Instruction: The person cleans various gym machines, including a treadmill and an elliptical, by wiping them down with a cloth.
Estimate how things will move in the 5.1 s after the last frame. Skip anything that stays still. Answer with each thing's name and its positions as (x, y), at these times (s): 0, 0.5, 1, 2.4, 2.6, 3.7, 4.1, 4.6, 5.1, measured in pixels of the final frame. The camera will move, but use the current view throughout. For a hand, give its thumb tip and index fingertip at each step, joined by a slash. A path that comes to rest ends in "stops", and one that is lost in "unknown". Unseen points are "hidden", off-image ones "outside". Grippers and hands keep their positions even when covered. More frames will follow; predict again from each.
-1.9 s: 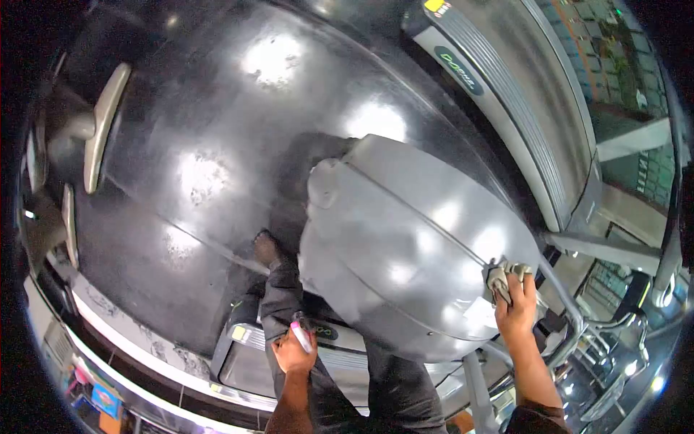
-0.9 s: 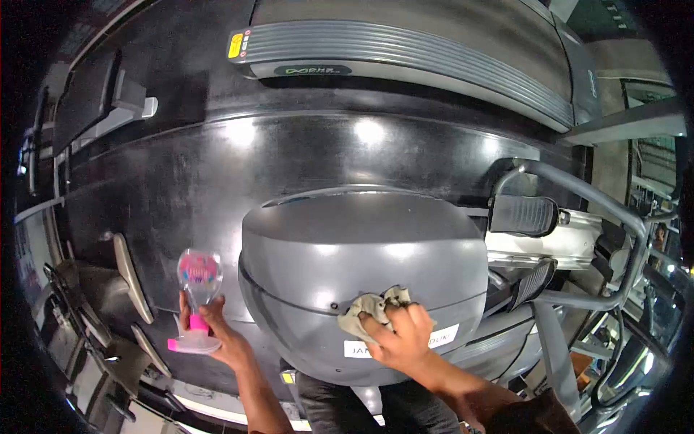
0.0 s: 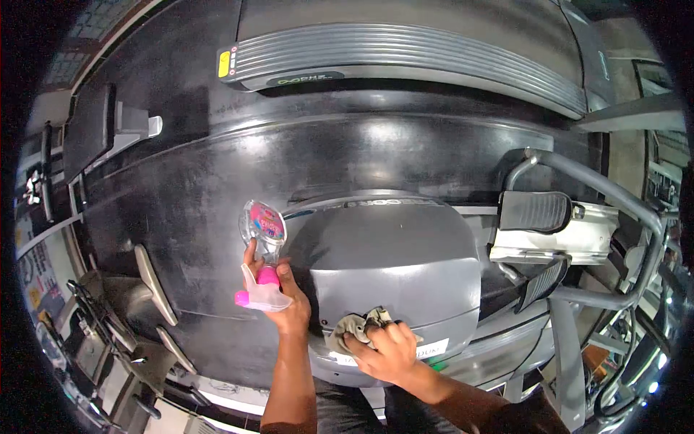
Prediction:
beige cleaning cloth: (357, 329) (448, 244) (406, 208) (354, 236) (374, 232) (242, 242) (234, 229) (271, 219) (274, 236)
clear spray bottle with pink nozzle: (265, 254) (263, 254) (263, 254) (257, 257) (250, 264) (197, 322) (190, 313) (192, 313) (202, 333)
left hand: (286, 262)/(254, 246) (281, 260)/(254, 246) (281, 258)/(256, 249) (279, 260)/(250, 244) (273, 269)/(246, 250) (200, 324)/(198, 321) (194, 317)/(192, 315) (197, 318)/(194, 315) (207, 338)/(203, 332)
right hand: (359, 348)/(347, 338) (449, 234)/(452, 224) (393, 215)/(395, 206) (351, 245)/(360, 230) (366, 239)/(378, 228) (239, 251)/(246, 243) (232, 242)/(238, 233) (265, 227)/(280, 217) (270, 244)/(281, 230)

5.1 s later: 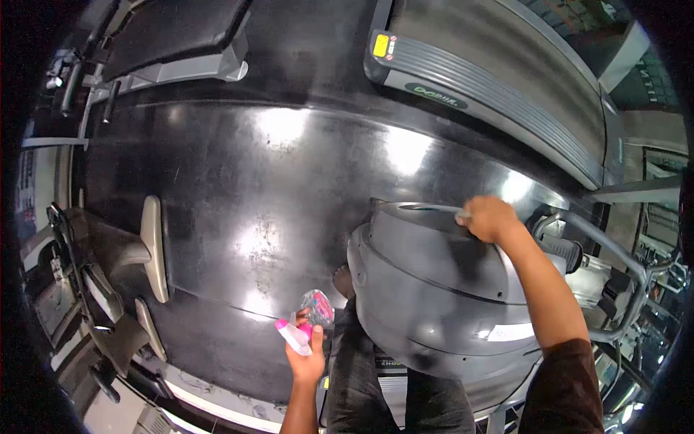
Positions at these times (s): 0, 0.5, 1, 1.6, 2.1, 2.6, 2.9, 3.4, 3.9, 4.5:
beige cleaning cloth: (463, 216) (525, 340) (565, 424) hidden hidden hidden hidden hidden hidden (609, 13)
clear spray bottle with pink nozzle: (307, 320) outside hidden hidden hidden hidden hidden hidden hidden hidden
left hand: (318, 327)/(306, 320) outside unknown
right hand: (461, 222)/(468, 213) (520, 349)/(528, 335) (596, 403)/(580, 397) unknown

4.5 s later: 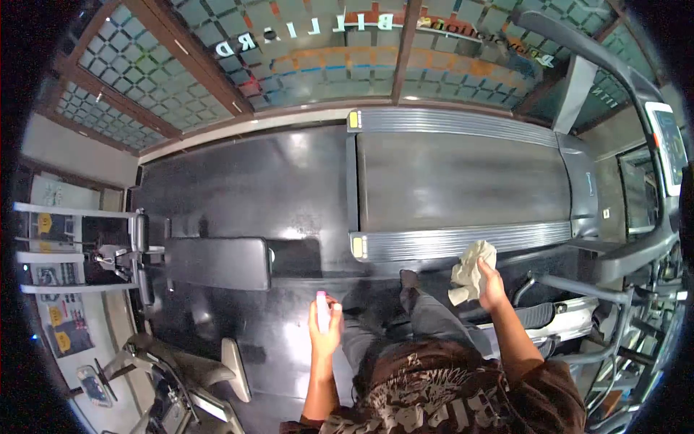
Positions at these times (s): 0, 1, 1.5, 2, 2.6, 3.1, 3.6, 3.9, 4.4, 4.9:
beige cleaning cloth: (472, 270) (383, 237) (416, 247) (397, 239) (376, 234) (431, 234) (409, 241) (456, 240) (408, 245) (406, 231)
clear spray bottle with pink nozzle: (325, 314) (350, 246) (355, 240) stops
left hand: (339, 305)/(332, 301) (355, 240)/(349, 239) (360, 234)/(356, 232) (365, 239)/(363, 236) stops
right hand: (481, 259)/(471, 257) (392, 243)/(384, 235) (422, 253)/(416, 242) (407, 248)/(391, 242) (378, 243)/(367, 239) (437, 242)/(429, 229) (412, 248)/(403, 244) (461, 246)/(456, 234) (416, 252)/(405, 248) (411, 241)/(405, 230)

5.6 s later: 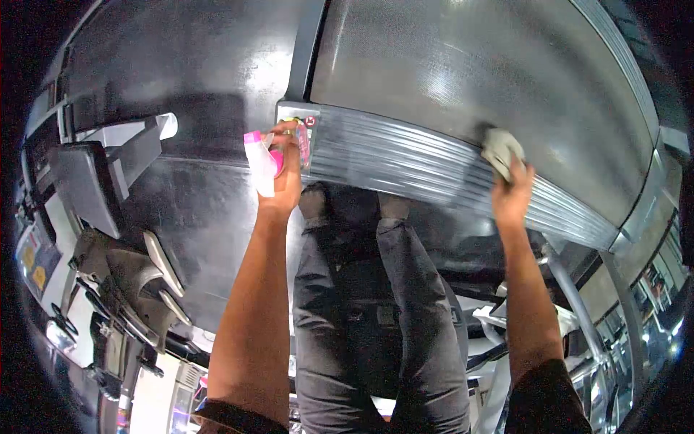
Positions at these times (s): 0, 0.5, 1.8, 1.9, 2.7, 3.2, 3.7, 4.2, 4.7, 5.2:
beige cleaning cloth: (502, 151) (469, 146) (484, 166) (423, 148) (569, 225) (542, 186) (580, 217) (557, 202) (547, 203) (570, 206)
clear spray bottle with pink nozzle: (278, 156) (278, 155) (271, 153) (269, 148) (298, 143) (516, 187) (508, 190) (495, 195) (503, 197) (508, 199)
left hand: (291, 137)/(291, 132) (294, 137)/(288, 142) (291, 141)/(286, 142) (286, 136)/(279, 137) (302, 128)/(301, 125) (523, 189)/(525, 173) (515, 189)/(515, 177) (498, 197)/(505, 187) (505, 193)/(515, 188) (510, 193)/(517, 187)
right hand: (498, 174)/(508, 149) (480, 170)/(470, 141) (469, 188)/(486, 158) (406, 159)/(415, 140) (567, 230)/(570, 220) (531, 211)/(533, 185) (573, 222)/(581, 212) (553, 221)/(553, 207) (533, 208)/(545, 195) (568, 224)/(568, 209)

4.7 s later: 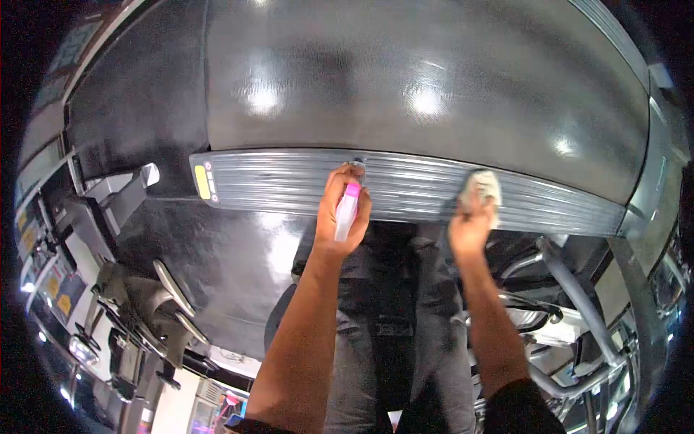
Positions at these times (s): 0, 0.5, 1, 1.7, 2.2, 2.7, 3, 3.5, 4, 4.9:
beige cleaning cloth: (481, 192) (520, 190) (543, 189) (564, 207) (461, 184) (556, 199) (420, 190) (471, 182) (399, 279) hidden
clear spray bottle with pink nozzle: (349, 200) (354, 201) (353, 200) (353, 202) (352, 201) (352, 202) (350, 203) (354, 201) (294, 306) hidden
left hand: (361, 194)/(360, 187) (366, 193)/(362, 185) (364, 192)/(361, 185) (367, 193)/(364, 187) (363, 192)/(361, 186) (365, 192)/(361, 185) (368, 196)/(361, 186) (364, 193)/(358, 184) (311, 308)/(294, 287) unknown
right hand: (463, 202)/(476, 183) (523, 213)/(515, 194) (528, 206)/(535, 181) (556, 225)/(565, 206) (467, 213)/(455, 194) (542, 207)/(558, 189) (406, 222)/(400, 201) (466, 207)/(470, 184) (400, 289)/(399, 274) unknown

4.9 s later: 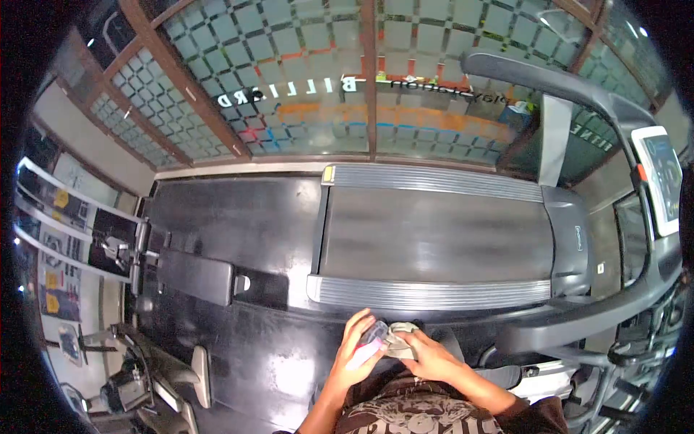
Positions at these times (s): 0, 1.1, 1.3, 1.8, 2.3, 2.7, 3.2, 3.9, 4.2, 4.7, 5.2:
beige cleaning cloth: (400, 340) (612, 317) (612, 318) (560, 343) (602, 318) (580, 334) (622, 313) (636, 314) (614, 323) (585, 344) (583, 340)
clear spray bottle with pink nozzle: (370, 342) (522, 383) (523, 384) (517, 379) (512, 365) (511, 368) (517, 372) (528, 377) (527, 378) (516, 378) (515, 377)
left hand: (385, 346)/(373, 320) (531, 380)/(532, 375) (533, 381)/(534, 377) (532, 374)/(529, 369) (529, 357)/(525, 345) (527, 363)/(522, 356) (530, 369)/(528, 357) (536, 366)/(534, 355) (537, 368)/(533, 351) (526, 369)/(525, 352) (525, 370)/(524, 359)
right hand: (403, 358)/(396, 333) (606, 325)/(615, 315) (606, 325)/(617, 313) (555, 356)/(566, 339) (590, 333)/(602, 326) (576, 348)/(587, 337) (617, 314)/(627, 307) (633, 317)/(639, 311) (605, 330)/(614, 319) (583, 350)/(592, 339) (582, 346)/(590, 335)

